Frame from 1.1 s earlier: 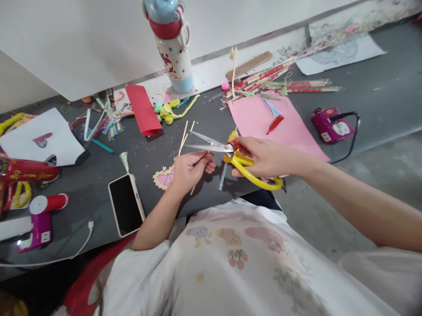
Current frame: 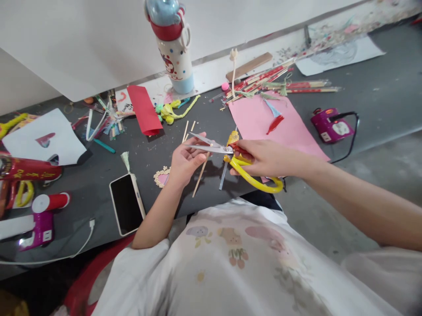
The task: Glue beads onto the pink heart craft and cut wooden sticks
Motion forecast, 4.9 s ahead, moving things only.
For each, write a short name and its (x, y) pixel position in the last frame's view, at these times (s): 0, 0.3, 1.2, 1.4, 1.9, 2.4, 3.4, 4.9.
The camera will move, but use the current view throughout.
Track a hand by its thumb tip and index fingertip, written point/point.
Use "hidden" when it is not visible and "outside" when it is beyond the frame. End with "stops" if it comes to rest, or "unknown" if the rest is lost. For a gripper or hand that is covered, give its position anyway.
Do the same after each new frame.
thin wooden stick: (201, 174) (195, 176) (199, 164) (202, 161) (198, 167) (197, 165) (195, 177) (196, 161)
left hand: (206, 156)/(206, 137) (203, 152)/(203, 138) (207, 151)/(204, 138) (212, 154)/(209, 148) (208, 155)/(214, 159) (210, 152)/(215, 156) (206, 148)/(207, 143) (207, 150)/(211, 157)
right hand: (229, 171)/(239, 159) (227, 172)/(234, 160) (226, 167)/(235, 154) (228, 165)/(237, 151) (228, 175)/(231, 152) (228, 172)/(232, 151) (222, 173)/(236, 163) (226, 170)/(232, 149)

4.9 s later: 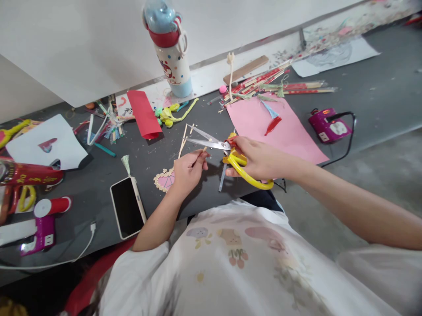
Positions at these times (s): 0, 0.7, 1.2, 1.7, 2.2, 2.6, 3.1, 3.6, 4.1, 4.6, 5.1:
yellow and red scissors: (232, 152) (228, 153) (218, 156) (218, 158) (224, 153) (229, 152) (229, 154) (229, 156) (230, 155) (225, 160) (224, 161)
thin wooden stick: (194, 163) (201, 161) (194, 161) (195, 162) (196, 172) (198, 171) (197, 173) (197, 172) (198, 174) (195, 178) (194, 179)
left hand: (206, 153)/(210, 159) (213, 164)/(213, 161) (224, 171)/(224, 163) (226, 171)/(225, 164) (214, 167)/(209, 162) (198, 149)/(202, 150) (204, 155)/(205, 155) (204, 155)/(206, 160) (208, 154)/(208, 157) (204, 155)/(205, 144) (203, 156)/(204, 146)
right hand: (225, 172)/(230, 151) (223, 163)/(234, 159) (219, 163)/(231, 164) (217, 163)/(231, 166) (231, 167)/(233, 157) (238, 169)/(236, 157) (234, 172)/(235, 155) (237, 175)/(233, 158) (238, 172)/(237, 161) (231, 175)/(225, 160) (232, 175)/(229, 164)

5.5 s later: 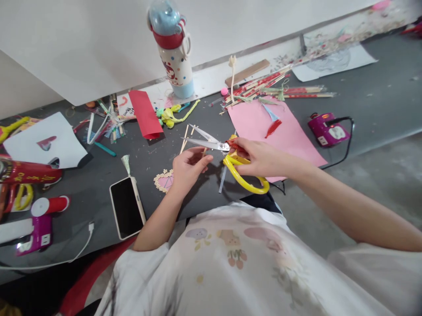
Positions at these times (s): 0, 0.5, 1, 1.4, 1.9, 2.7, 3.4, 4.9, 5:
thin wooden stick: (198, 166) (194, 168) (193, 168) (193, 168) (194, 179) (196, 165) (193, 169) (195, 179) (195, 181)
left hand: (212, 156)/(209, 153) (206, 154)/(212, 157) (208, 153)/(215, 158) (207, 154)/(214, 158) (209, 159)/(208, 145) (210, 153)/(206, 149) (203, 155)/(208, 160) (203, 144)/(205, 150) (203, 145)/(205, 150)
right hand: (234, 167)/(234, 155) (225, 174)/(230, 155) (227, 174)/(229, 154) (226, 171)/(229, 154) (221, 175)/(233, 164) (219, 166)/(233, 159) (222, 175)/(227, 154) (216, 169)/(231, 163) (216, 169)/(231, 163)

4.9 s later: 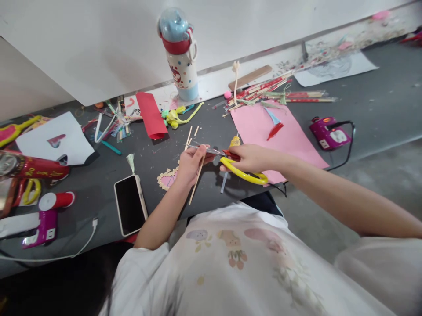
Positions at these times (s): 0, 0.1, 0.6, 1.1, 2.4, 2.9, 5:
thin wooden stick: (198, 177) (198, 179) (196, 179) (196, 163) (198, 162) stops
left hand: (206, 144)/(208, 150) (207, 144)/(208, 150) (205, 144)/(208, 148) (209, 149)/(211, 152) (224, 175)/(229, 165) (225, 177)/(227, 167) (211, 155)/(213, 159)
right hand: (219, 168)/(233, 163) (218, 168)/(233, 163) (217, 168)/(233, 163) (222, 165)/(232, 151) (222, 168)/(235, 167) (223, 169)/(234, 166) unknown

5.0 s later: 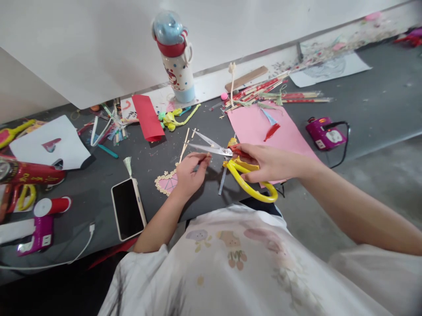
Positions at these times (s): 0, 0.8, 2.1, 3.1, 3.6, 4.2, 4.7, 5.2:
yellow and red scissors: hidden (230, 160) (227, 161) (229, 159) (231, 157) (230, 155) (222, 161) (221, 162)
left hand: (208, 158)/(210, 162) (207, 155)/(207, 157) (227, 180)/(237, 172) (202, 158)/(205, 165) (203, 157)/(207, 162) (213, 164)/(209, 155) (230, 180)/(229, 173) (228, 179)/(228, 175)

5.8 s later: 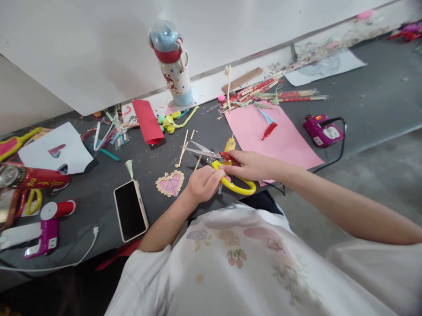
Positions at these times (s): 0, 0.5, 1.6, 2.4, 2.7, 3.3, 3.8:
yellow and red scissors: (220, 161) (219, 162) (224, 156) (232, 152) (233, 153) stops
thin wooden stick: (196, 166) (196, 166) (192, 166) (201, 157) (201, 158) (197, 166) (197, 168)
left hand: (226, 177)/(225, 174) (234, 183)/(223, 175) (226, 181)/(225, 170) (202, 156)/(201, 156) (198, 159)/(200, 160) (208, 157)/(212, 157) (208, 158)/(211, 166)
right hand: (219, 168)/(231, 168) (219, 161)/(231, 170) (224, 168)/(232, 162) (233, 169)/(237, 158) (234, 171)/(237, 158) (237, 175)/(241, 154) (241, 171)/(238, 152)

